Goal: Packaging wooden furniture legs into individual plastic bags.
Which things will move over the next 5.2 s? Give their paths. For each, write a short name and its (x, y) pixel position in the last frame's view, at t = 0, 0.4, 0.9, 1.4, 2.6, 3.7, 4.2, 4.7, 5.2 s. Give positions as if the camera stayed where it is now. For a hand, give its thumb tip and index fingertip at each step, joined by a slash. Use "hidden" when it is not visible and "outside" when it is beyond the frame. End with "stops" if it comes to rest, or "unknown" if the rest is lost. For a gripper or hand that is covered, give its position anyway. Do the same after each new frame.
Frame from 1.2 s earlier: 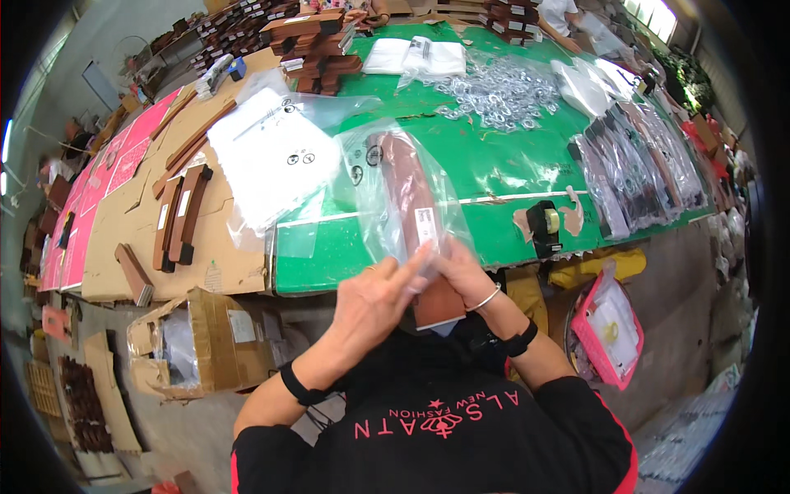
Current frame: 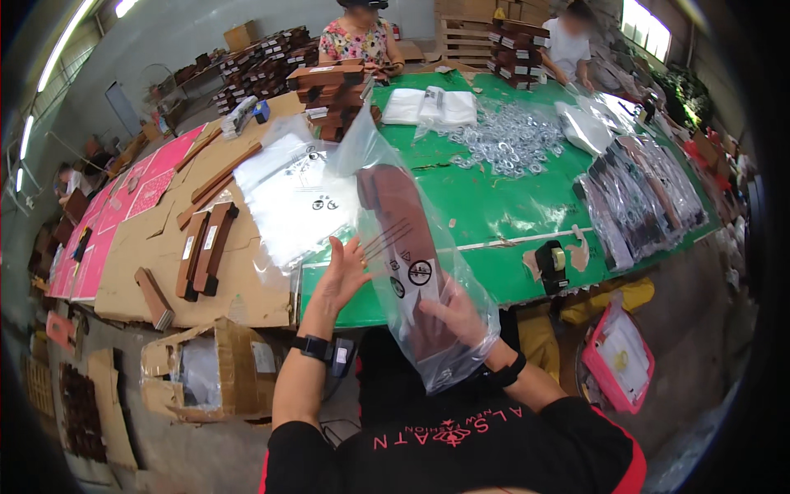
brown wooden furniture leg: (405, 251) (410, 257) (398, 243) (378, 281) (389, 251) stops
clear plastic bag with warning symbols: (411, 257) (415, 264) (418, 264) (404, 295) (411, 273) (424, 266) stops
left hand: (332, 238)/(366, 234) (356, 242)/(364, 226) (416, 290)/(408, 269) (367, 285)/(367, 274) (409, 319)/(417, 313) (453, 266)/(464, 234) (451, 275)/(468, 246) (452, 283)/(469, 253) (479, 242)/(507, 216)
right hand: (420, 305)/(419, 267) (424, 308)/(434, 265) (424, 295)/(429, 246) (426, 337)/(437, 297) (460, 259)/(452, 243) (482, 259)/(474, 228) (510, 195)/(508, 173) (522, 185)/(523, 184) (537, 228)/(532, 227)

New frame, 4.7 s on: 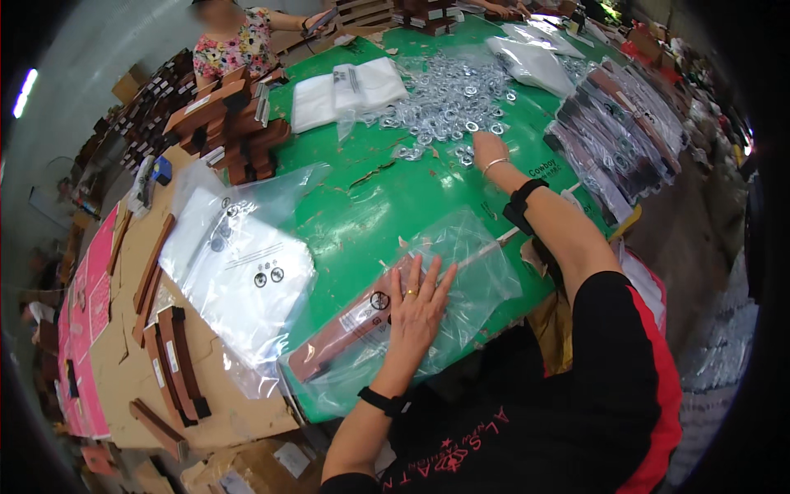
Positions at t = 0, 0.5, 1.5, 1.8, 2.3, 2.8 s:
clear plastic bag with warning symbols: (401, 309) (401, 309) (420, 309) (414, 309) stops
left hand: (442, 302)/(451, 267) (461, 252)/(487, 213) (472, 266)/(476, 251) (449, 307)/(453, 294) (454, 303)/(462, 277) (460, 284)/(461, 253)
right hand: (476, 147)/(477, 144) (519, 207)/(513, 205) (472, 246)/(454, 241) (517, 247)/(498, 247) (517, 248)/(528, 225) (454, 211)/(454, 187)

